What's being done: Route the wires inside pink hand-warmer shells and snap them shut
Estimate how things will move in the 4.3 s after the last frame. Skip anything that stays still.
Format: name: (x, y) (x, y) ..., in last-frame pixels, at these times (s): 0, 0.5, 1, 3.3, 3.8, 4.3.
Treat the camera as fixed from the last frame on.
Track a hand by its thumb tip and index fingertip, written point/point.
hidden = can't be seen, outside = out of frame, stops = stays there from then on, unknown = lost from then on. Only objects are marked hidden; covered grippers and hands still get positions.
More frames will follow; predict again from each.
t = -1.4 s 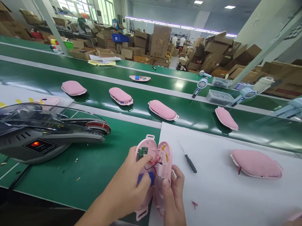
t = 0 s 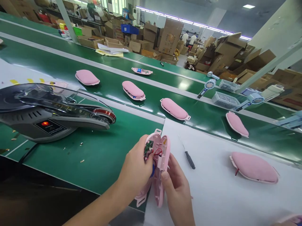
pink hand-warmer shell: (156, 167) (155, 169) (153, 172) hidden (161, 215) hidden
left hand: (151, 151)/(155, 141) (148, 153)/(147, 142) (150, 162)/(154, 145) (169, 160)/(184, 171) (158, 151)/(163, 178) unknown
right hand: (164, 168)/(164, 151) (168, 170)/(168, 154) (165, 172)/(164, 156) (197, 150)/(170, 167) (184, 167)/(160, 176) (169, 169)/(162, 157)

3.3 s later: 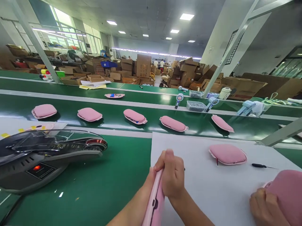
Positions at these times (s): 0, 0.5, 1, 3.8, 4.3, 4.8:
pink hand-warmer shell: (155, 196) (143, 191) (140, 181) (177, 116) stops
pink hand-warmer shell: (135, 117) (135, 117) (135, 117) (148, 167) (154, 168) (154, 172)
left hand: (154, 165)/(170, 173) (148, 164)/(157, 186) unknown
right hand: (167, 151)/(156, 171) (161, 165)/(150, 181) (155, 173)/(150, 166) (164, 171)/(165, 165) (161, 172)/(157, 178) (153, 169)/(154, 175)

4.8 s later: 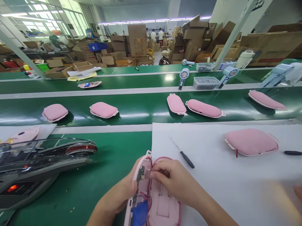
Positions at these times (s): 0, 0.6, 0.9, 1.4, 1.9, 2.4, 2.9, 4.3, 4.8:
pink hand-warmer shell: (150, 191) (154, 189) (155, 185) (142, 181) (146, 174) (153, 175) (156, 182) (153, 197) (146, 197)
left hand: (136, 180)/(151, 156) (143, 189)/(151, 159) (133, 190)/(150, 161) (139, 185)/(148, 156) (139, 178)/(150, 155) (142, 175)/(150, 154) (144, 176)/(151, 155) (147, 177)/(152, 159) (142, 174)/(152, 153)
right hand: (153, 175)/(154, 184) (157, 183)/(164, 192) (155, 181)/(157, 189) (150, 180)/(147, 190) (154, 177)/(156, 182) (155, 165)/(153, 168) (158, 158)/(164, 165) (155, 176)/(152, 178) (158, 175)/(148, 175)

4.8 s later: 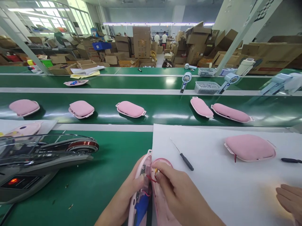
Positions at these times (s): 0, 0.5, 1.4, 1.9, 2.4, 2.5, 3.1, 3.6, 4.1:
pink hand-warmer shell: (152, 191) (153, 193) (154, 196) (154, 197) (157, 197) (156, 195) (150, 194) (148, 192) (144, 189)
left hand: (144, 172)/(153, 153) (145, 173)/(152, 153) (143, 177)/(152, 155) (138, 177)/(152, 155) (150, 176)/(153, 155) (148, 170)/(151, 154) (140, 169)/(132, 152) (137, 171)/(135, 154) (136, 172)/(132, 155)
right hand: (159, 174)/(149, 174) (155, 181)/(158, 190) (158, 184)/(159, 191) (157, 186)/(157, 194) (158, 182)/(160, 189) (160, 176)/(159, 180) (165, 187)/(166, 168) (159, 181)/(154, 169) (151, 183)/(152, 167)

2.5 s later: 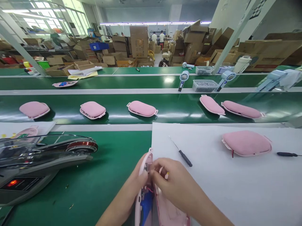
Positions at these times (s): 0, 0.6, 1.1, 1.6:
pink hand-warmer shell: (156, 191) (150, 192) (147, 189) (144, 187)
left hand: (147, 168)/(151, 153) (139, 167)/(131, 151) (137, 169)/(134, 153) (136, 170)/(131, 154)
right hand: (160, 173)/(158, 178) (164, 184)/(165, 166) (159, 178)/(153, 167) (150, 181)/(152, 165)

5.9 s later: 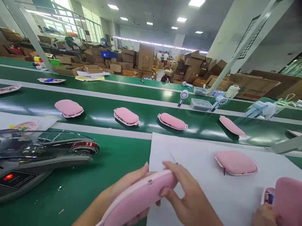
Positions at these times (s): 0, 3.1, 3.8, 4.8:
pink hand-warmer shell: (139, 198) (173, 123) stops
pink hand-warmer shell: (126, 116) (141, 190) (146, 191) (144, 189)
left hand: (150, 163)/(161, 200) (131, 171)/(141, 161) (136, 175)/(145, 162) (137, 178)/(143, 162)
right hand: (161, 187)/(161, 167) (165, 194)/(163, 178) (146, 183)/(144, 192) (146, 187)/(149, 192)

